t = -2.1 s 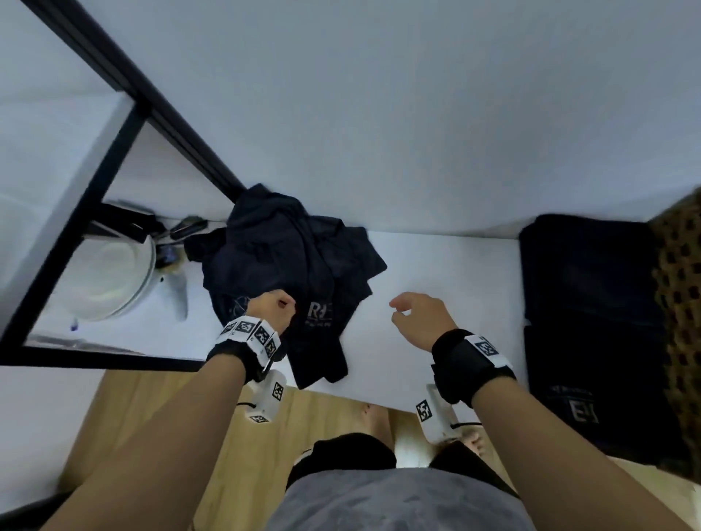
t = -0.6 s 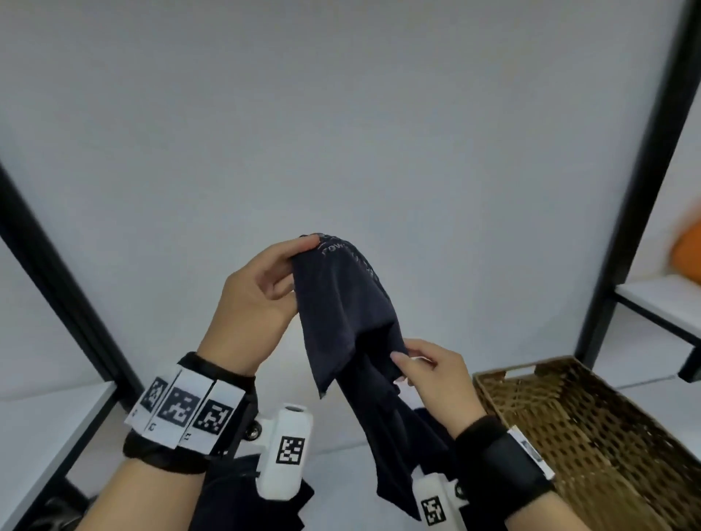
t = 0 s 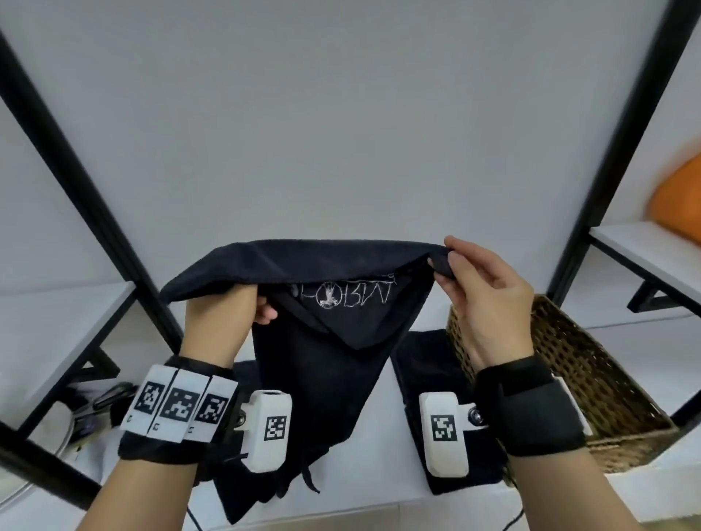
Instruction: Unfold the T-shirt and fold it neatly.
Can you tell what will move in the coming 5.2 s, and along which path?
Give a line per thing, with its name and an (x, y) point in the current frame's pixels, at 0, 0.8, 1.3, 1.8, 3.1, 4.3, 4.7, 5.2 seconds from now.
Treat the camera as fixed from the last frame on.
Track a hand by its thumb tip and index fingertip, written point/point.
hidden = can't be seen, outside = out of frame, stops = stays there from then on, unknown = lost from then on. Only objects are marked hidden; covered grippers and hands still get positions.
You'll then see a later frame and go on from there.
dark navy cloth with white logo: (326, 334) (331, 516) (338, 513) (336, 455) (337, 453) (340, 429) (339, 442) (341, 449)
left hand: (256, 276)/(269, 289) (303, 519)/(300, 526) (303, 494)/(302, 488) (279, 424)/(278, 431) (321, 487)/(321, 427) (318, 428)/(316, 421) (291, 472)/(299, 462) (294, 525)/outside
right hand: (452, 258)/(451, 241) (404, 473)/(398, 470) (379, 476)/(370, 476) (384, 397)/(380, 394) (344, 457)/(358, 416) (385, 528)/(391, 530) (389, 511)/(393, 515) (388, 517)/(391, 523)

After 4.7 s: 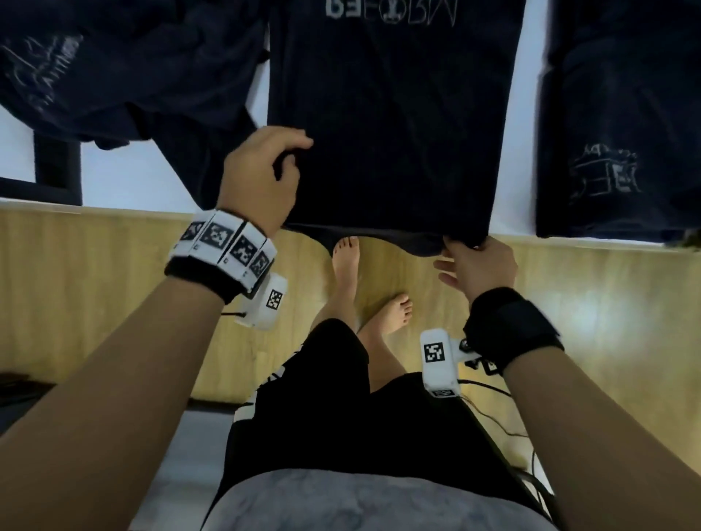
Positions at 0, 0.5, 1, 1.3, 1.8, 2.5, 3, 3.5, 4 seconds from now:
dark navy cloth with white logo: (386, 115) (384, 129) (383, 116) (386, 120) (379, 90) (376, 92) (382, 93) (381, 106) (378, 140)
left hand: (290, 158)/(307, 142) (299, 224)/(291, 238) (241, 215)/(251, 208) (230, 196)/(232, 194) (191, 86)/(193, 31) (234, 62)/(235, 32) (242, 190)/(247, 217) (272, 227)/(267, 233) (232, 245)/(236, 228)
right hand: (447, 234)/(451, 239) (447, 246)/(449, 253) (462, 247)/(488, 234) (494, 232)/(503, 194) (550, 101)/(565, 59) (515, 102)/(540, 57) (479, 240)/(485, 249) (460, 245)/(462, 241) (510, 231)/(512, 214)

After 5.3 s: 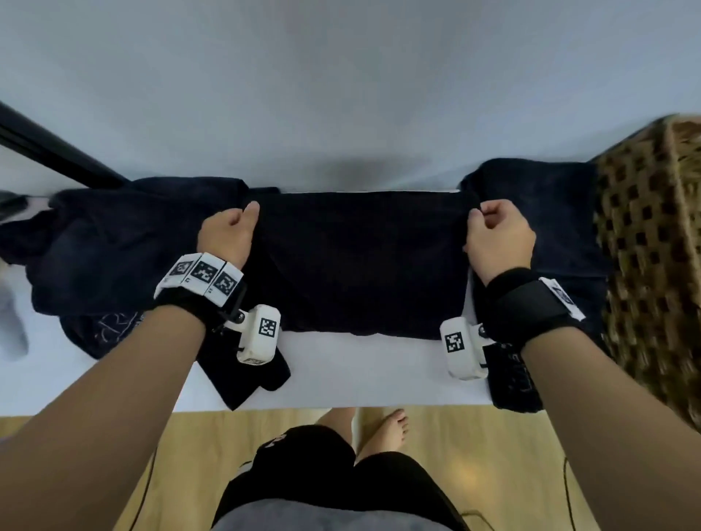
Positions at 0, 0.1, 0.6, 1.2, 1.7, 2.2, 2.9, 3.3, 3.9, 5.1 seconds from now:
dark navy cloth with white logo: (359, 263) (363, 262) (368, 268) (355, 265) (369, 258) (461, 11) (386, 146) (369, 164) (367, 319) (350, 307)
left hand: (252, 201)/(247, 237) (266, 201)/(256, 232) (298, 215)/(286, 220) (278, 220)/(272, 218) (242, 230)/(240, 228) unknown
right hand: (475, 209)/(473, 212) (469, 204)/(467, 201) (446, 212)/(454, 207) (433, 209)/(433, 215) (525, 226)/(534, 244) unknown

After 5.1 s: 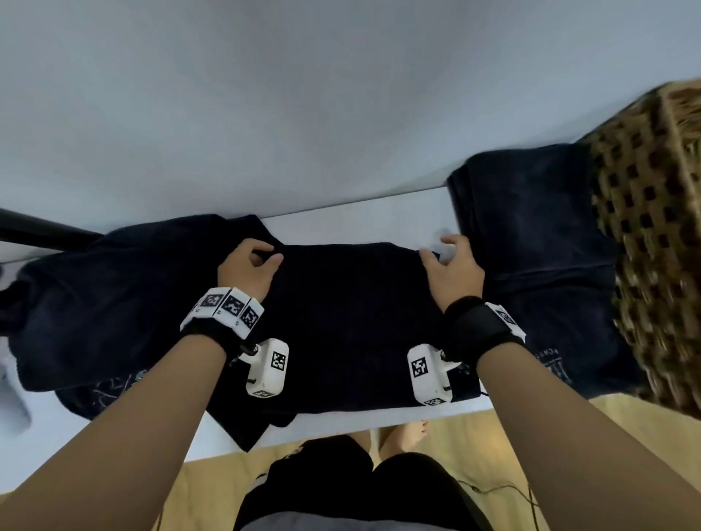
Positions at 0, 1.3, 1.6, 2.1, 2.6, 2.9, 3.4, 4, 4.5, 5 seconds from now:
dark navy cloth with white logo: (350, 326) (352, 314) (349, 313) (361, 314) (361, 326) (354, 310) (355, 303) (361, 338) (360, 376) (365, 369)
left hand: (276, 254)/(269, 250) (255, 254)/(255, 247) (262, 246)/(256, 240) (324, 349)/(317, 324) (296, 337)/(294, 331) (278, 284)/(275, 276) (269, 275)/(254, 263) (293, 342)/(284, 318) (393, 393)/(376, 354) (329, 379)/(301, 364)
right hand: (423, 249)/(438, 241) (454, 249)/(451, 224) (406, 271)/(405, 236) (413, 353)/(409, 320) (418, 317)/(427, 300) (448, 274)/(446, 266) (447, 284)/(449, 249) (416, 359)/(416, 307) (362, 354)/(350, 364) (405, 363)/(415, 345)

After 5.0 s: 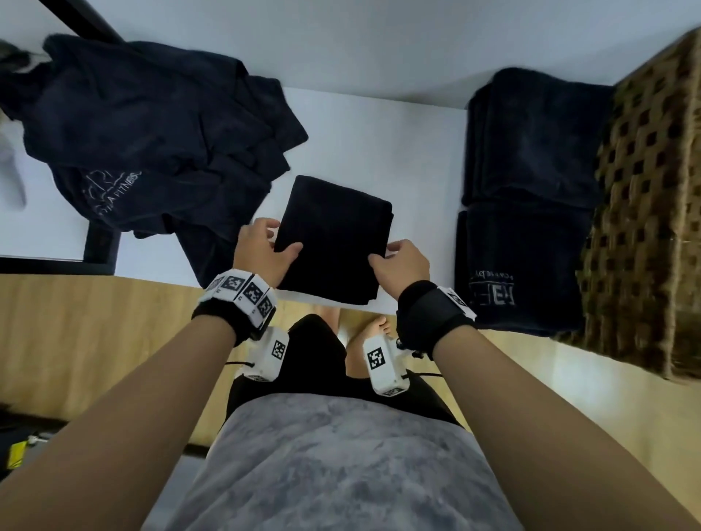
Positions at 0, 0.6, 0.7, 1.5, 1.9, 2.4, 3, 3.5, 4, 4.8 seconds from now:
dark navy cloth with white logo: (334, 240) (366, 248) (403, 252) (508, 263) (503, 263) (526, 279) stops
dark navy cloth with white logo: (148, 131) (148, 131) (148, 131) (148, 131) (148, 131) (148, 131) (148, 136) outside outside hidden
left hand: (299, 242)/(278, 224) (338, 227)/(331, 232) (375, 236)/(367, 231) (503, 263)/(480, 217) (508, 257)/(508, 212) (253, 201)/(263, 198) (159, 164)/(150, 160) unknown
right hand: (373, 252)/(388, 246) (380, 248)/(391, 235) (426, 250)/(441, 236) (544, 281)/(568, 243) (527, 277)/(562, 241) (329, 225)/(325, 220) (247, 203)/(243, 202) outside unknown

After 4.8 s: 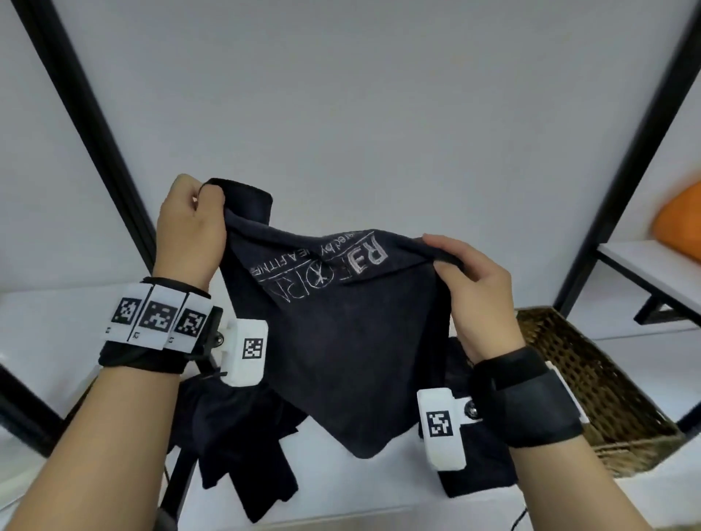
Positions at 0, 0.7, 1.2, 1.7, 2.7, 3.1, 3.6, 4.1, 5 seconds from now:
dark navy cloth with white logo: (345, 323) (367, 450) (348, 471) (352, 487) (357, 512) (356, 511) (359, 478) (357, 443) (355, 448)
left hand: (212, 191)/(207, 208) (282, 362)/(283, 374) (287, 373)/(297, 372) (291, 366)/(302, 366) (332, 448)/(333, 416) (325, 459)/(322, 407) (323, 451)/(318, 448) (318, 494)/(322, 469) (308, 529)/outside
right hand: (436, 266)/(425, 240) (433, 399)/(422, 381) (397, 395)/(396, 383) (401, 372)/(396, 359) (368, 460)/(374, 415) (365, 448)/(372, 407) (399, 490)/(403, 497) (421, 508)/(423, 520) (417, 496)/(427, 512)

